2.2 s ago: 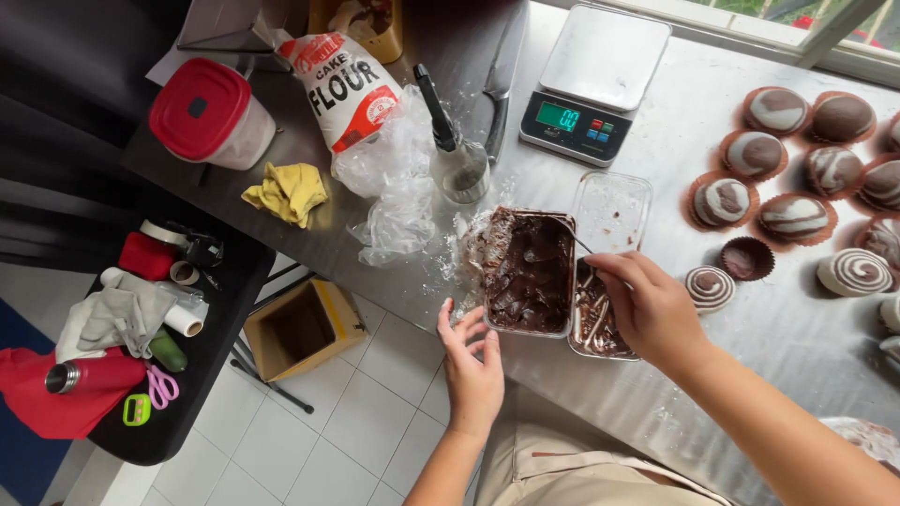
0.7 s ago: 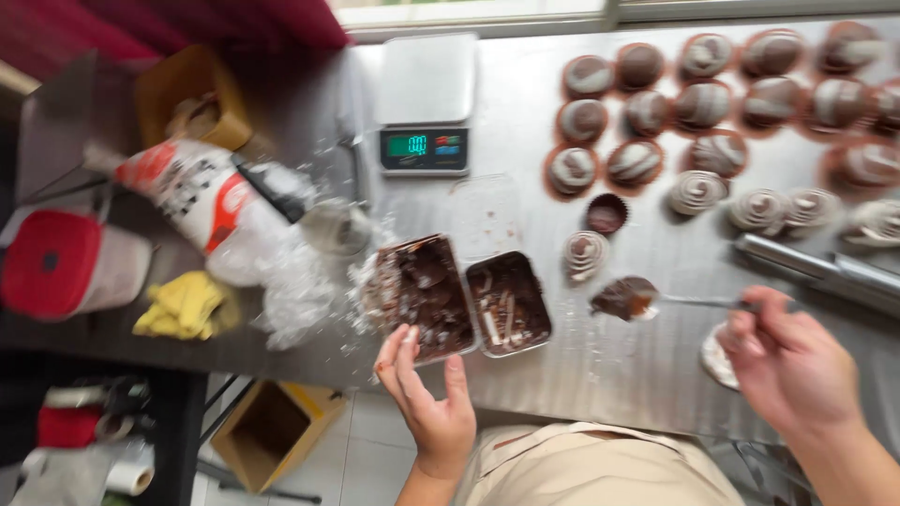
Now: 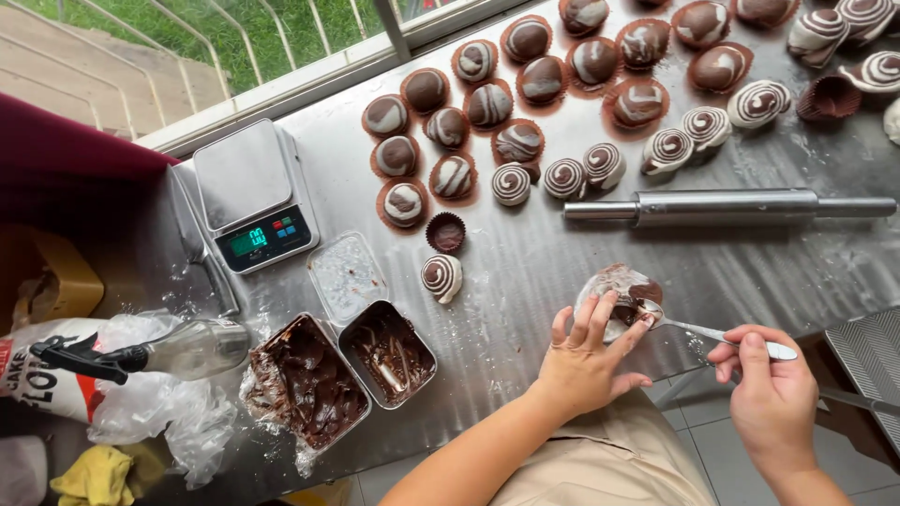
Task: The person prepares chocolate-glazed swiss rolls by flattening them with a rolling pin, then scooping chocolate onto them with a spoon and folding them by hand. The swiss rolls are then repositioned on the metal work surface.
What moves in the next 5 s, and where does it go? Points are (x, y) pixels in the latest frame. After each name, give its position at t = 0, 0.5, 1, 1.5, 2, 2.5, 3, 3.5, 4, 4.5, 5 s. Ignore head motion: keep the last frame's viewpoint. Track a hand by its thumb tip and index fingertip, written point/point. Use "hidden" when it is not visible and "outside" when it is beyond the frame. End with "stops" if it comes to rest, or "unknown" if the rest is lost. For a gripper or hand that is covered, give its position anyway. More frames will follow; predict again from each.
metal spoon: (696, 329) (713, 319) (729, 297) (677, 284) (448, 322) (411, 328) (442, 359) (492, 322) (710, 329) (694, 336) (702, 315)
left hand: (646, 381)/(644, 323) (621, 363)/(620, 310) (615, 367)/(617, 325) (594, 362)/(585, 306) (409, 422)/(334, 375) (395, 414)/(325, 332) (390, 414)/(319, 331) (422, 413)/(322, 345) (644, 426)/(641, 337) (617, 388)/(622, 317) (611, 386)/(616, 327)
right hand: (750, 334)/(730, 335) (766, 315)/(746, 321) (800, 295)/(778, 309) (744, 273)/(730, 289) (454, 331)/(442, 329) (396, 357)/(383, 353) (423, 363)/(416, 364) (509, 303)/(498, 311) (778, 335)/(755, 345) (760, 337)/(736, 338) (760, 323)/(738, 324)

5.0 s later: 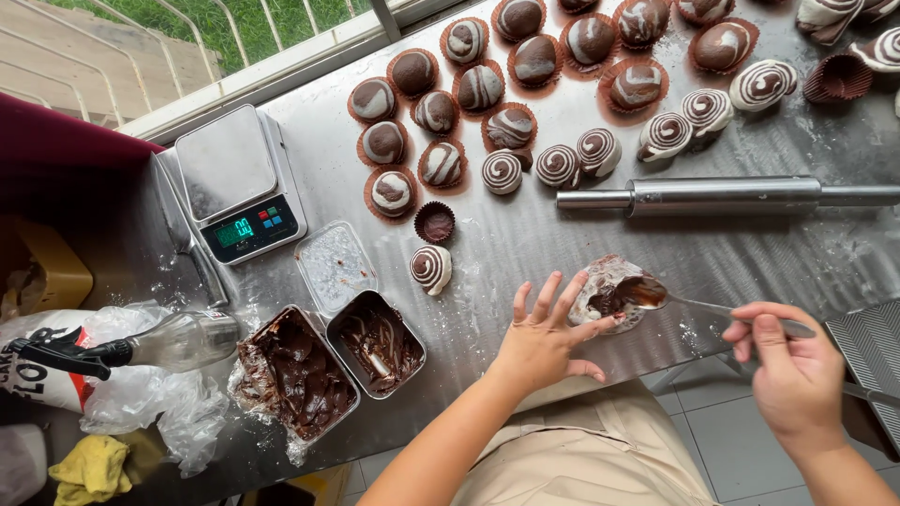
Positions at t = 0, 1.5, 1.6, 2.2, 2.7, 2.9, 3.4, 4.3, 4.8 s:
metal spoon: (703, 305) (422, 356) stops
left hand: (606, 380)/(612, 320) (571, 334)/(541, 284) (577, 325)/(540, 278) (612, 319)/(556, 294) (617, 309)/(565, 284) (624, 301)/(569, 271) (611, 302)/(573, 269) (616, 312)/(591, 284) (617, 302)/(587, 271)
right hand: (764, 318)/(740, 317) (611, 284)/(611, 272) (645, 285)/(655, 275) (660, 303)/(652, 294) (640, 317)/(640, 304) (648, 312)/(639, 303) (640, 319)/(637, 302) (622, 281)/(609, 259) (627, 317)/(618, 296)

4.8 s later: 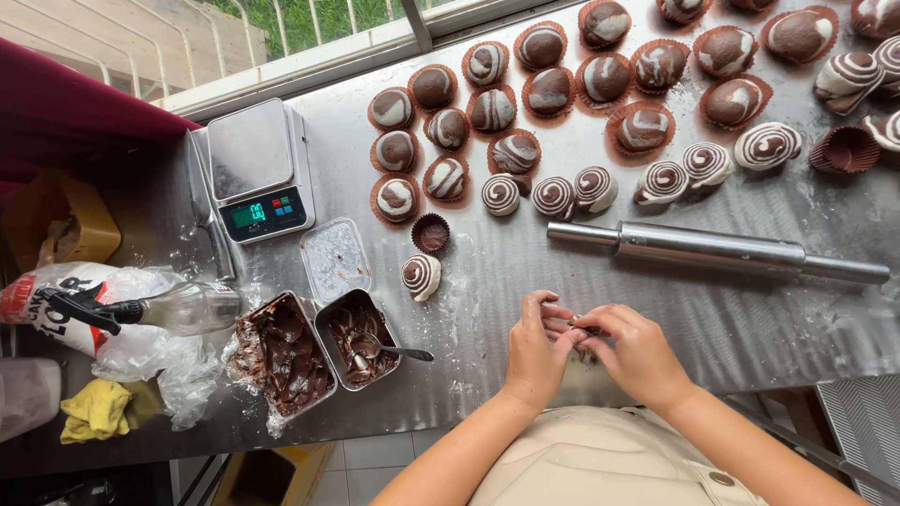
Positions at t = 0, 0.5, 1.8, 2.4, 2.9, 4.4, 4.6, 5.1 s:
marbled dough piece with chocolate filling: (581, 335) (584, 336) (575, 335) (585, 337) (581, 339) (590, 302) (592, 303) (601, 305)
left hand: (578, 330)/(555, 296) (571, 328)/(556, 300) (561, 345)/(568, 300) (578, 340)/(579, 325) (575, 350)/(572, 314) (586, 316)/(573, 277) (587, 319)/(575, 280) (594, 313)/(597, 287)
right hand: (584, 347)/(579, 325) (604, 345)/(596, 318) (594, 345)/(594, 323) (590, 347)/(584, 316) (593, 352)/(590, 338) (595, 325)/(596, 302) (611, 319)/(602, 303) (608, 320)/(608, 296)

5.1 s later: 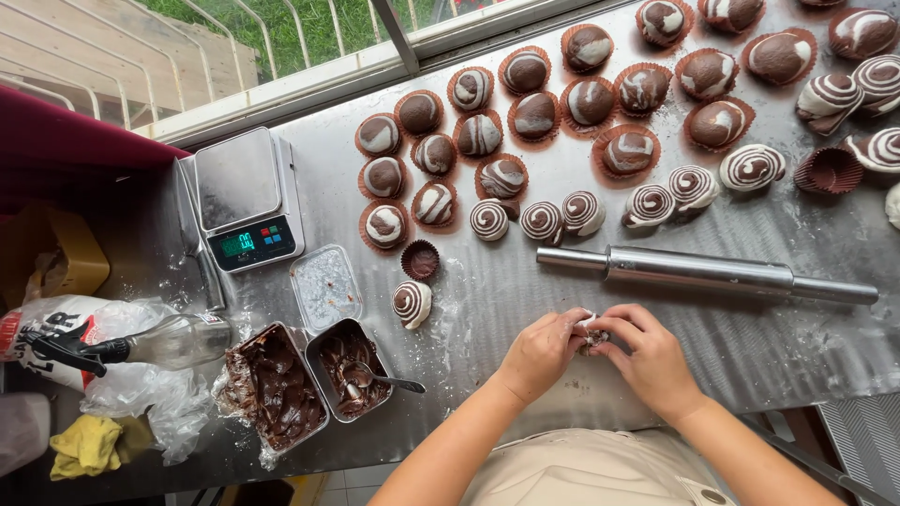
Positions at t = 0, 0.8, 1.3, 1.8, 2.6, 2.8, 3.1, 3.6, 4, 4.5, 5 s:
marbled dough piece with chocolate filling: (589, 330) (586, 327) (591, 343) (586, 337) (599, 344) (599, 343) (600, 346) (601, 346) (600, 358) (595, 348) (529, 335)
left hand: (583, 338)/(585, 313) (581, 337)/(566, 299) (568, 328)/(554, 295) (570, 330)/(553, 293) (573, 333)/(574, 303) (566, 333)/(566, 298) (575, 340)/(574, 301) (577, 350)/(566, 284) (583, 361)/(569, 294) (581, 345)/(563, 297) (515, 331)/(499, 308)
right hand: (597, 345)/(596, 321) (593, 345)/(591, 329) (610, 367)/(606, 330) (610, 350)/(601, 334) (615, 353)/(613, 339) (622, 366)/(622, 322) (621, 364)/(610, 342) (640, 367)/(633, 326) (638, 354)/(630, 340) (613, 354)/(612, 339) (791, 202)/(805, 185)

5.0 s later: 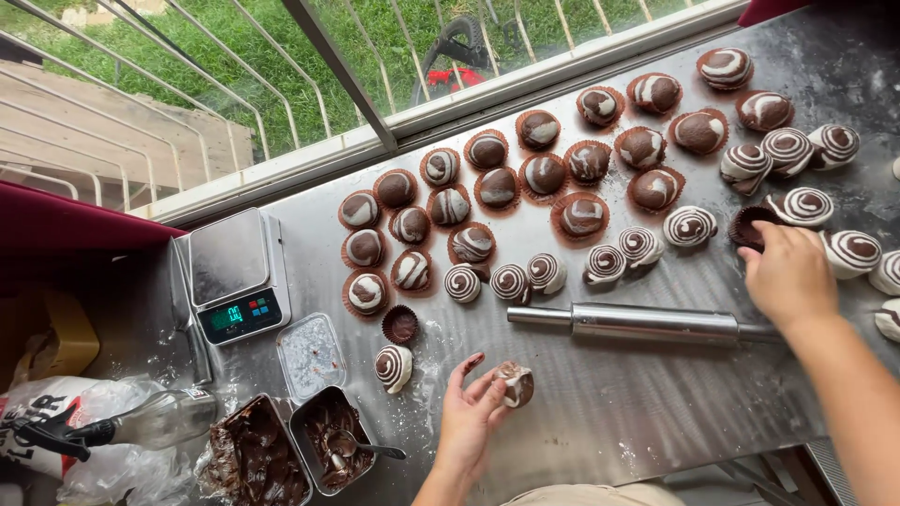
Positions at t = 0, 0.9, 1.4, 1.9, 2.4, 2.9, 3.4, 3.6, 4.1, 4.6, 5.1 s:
marbled dough piece with chocolate filling: (513, 384) (539, 378) (529, 389) (536, 390) (545, 391) (550, 393) (549, 392) (550, 392) (551, 393) (533, 262) (526, 225)
brown paper cupcake liner: (754, 226) (564, 373) (546, 401) (556, 394) (555, 400) (555, 406) (554, 404) (554, 404) (551, 402) (534, 270) (526, 231)
left hand: (499, 381)/(483, 358) (504, 372)/(521, 347) (517, 388)/(501, 359) (551, 407)/(521, 360) (560, 414)/(536, 355) (550, 396)/(529, 350) (544, 399)/(525, 354) (542, 397)/(524, 358) (523, 396)/(495, 355) (504, 269)/(467, 232) (500, 230)/(475, 191)
right hand: (740, 249)/(749, 233) (573, 396)/(565, 385) (551, 421)/(544, 408) (550, 422)/(553, 382) (562, 427)/(547, 389) (572, 403)/(553, 383) (577, 398)/(553, 379) (574, 399)/(554, 380) (575, 385)/(570, 368) (558, 252)/(555, 242) (551, 223)/(549, 214)

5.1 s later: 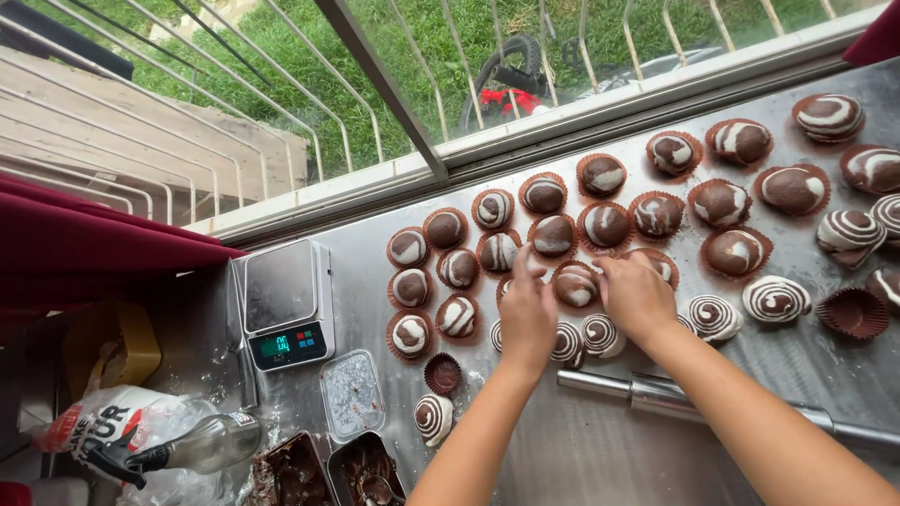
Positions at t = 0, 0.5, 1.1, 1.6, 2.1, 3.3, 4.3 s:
spiral swiss roll slice: (433, 417) (433, 417) (454, 407) (453, 390) (481, 374) (462, 374) (462, 374)
spiral swiss roll slice: (849, 236) (849, 236) (849, 236) (849, 236) (849, 236) (848, 276) (494, 448)
spiral swiss roll slice: (889, 218) (889, 218) (889, 218) (889, 218) (889, 218) (889, 218) outside
left hand: (545, 289)/(522, 248) (426, 379)/(379, 343) (459, 423)/(420, 350) (464, 407)/(424, 330) (488, 387)/(459, 317) (610, 407)/(542, 334) (499, 462)/(465, 393)
right hand: (601, 280)/(599, 270) (697, 414)/(692, 396) (685, 444)/(674, 423) outside outside (864, 299)/(879, 254) outside

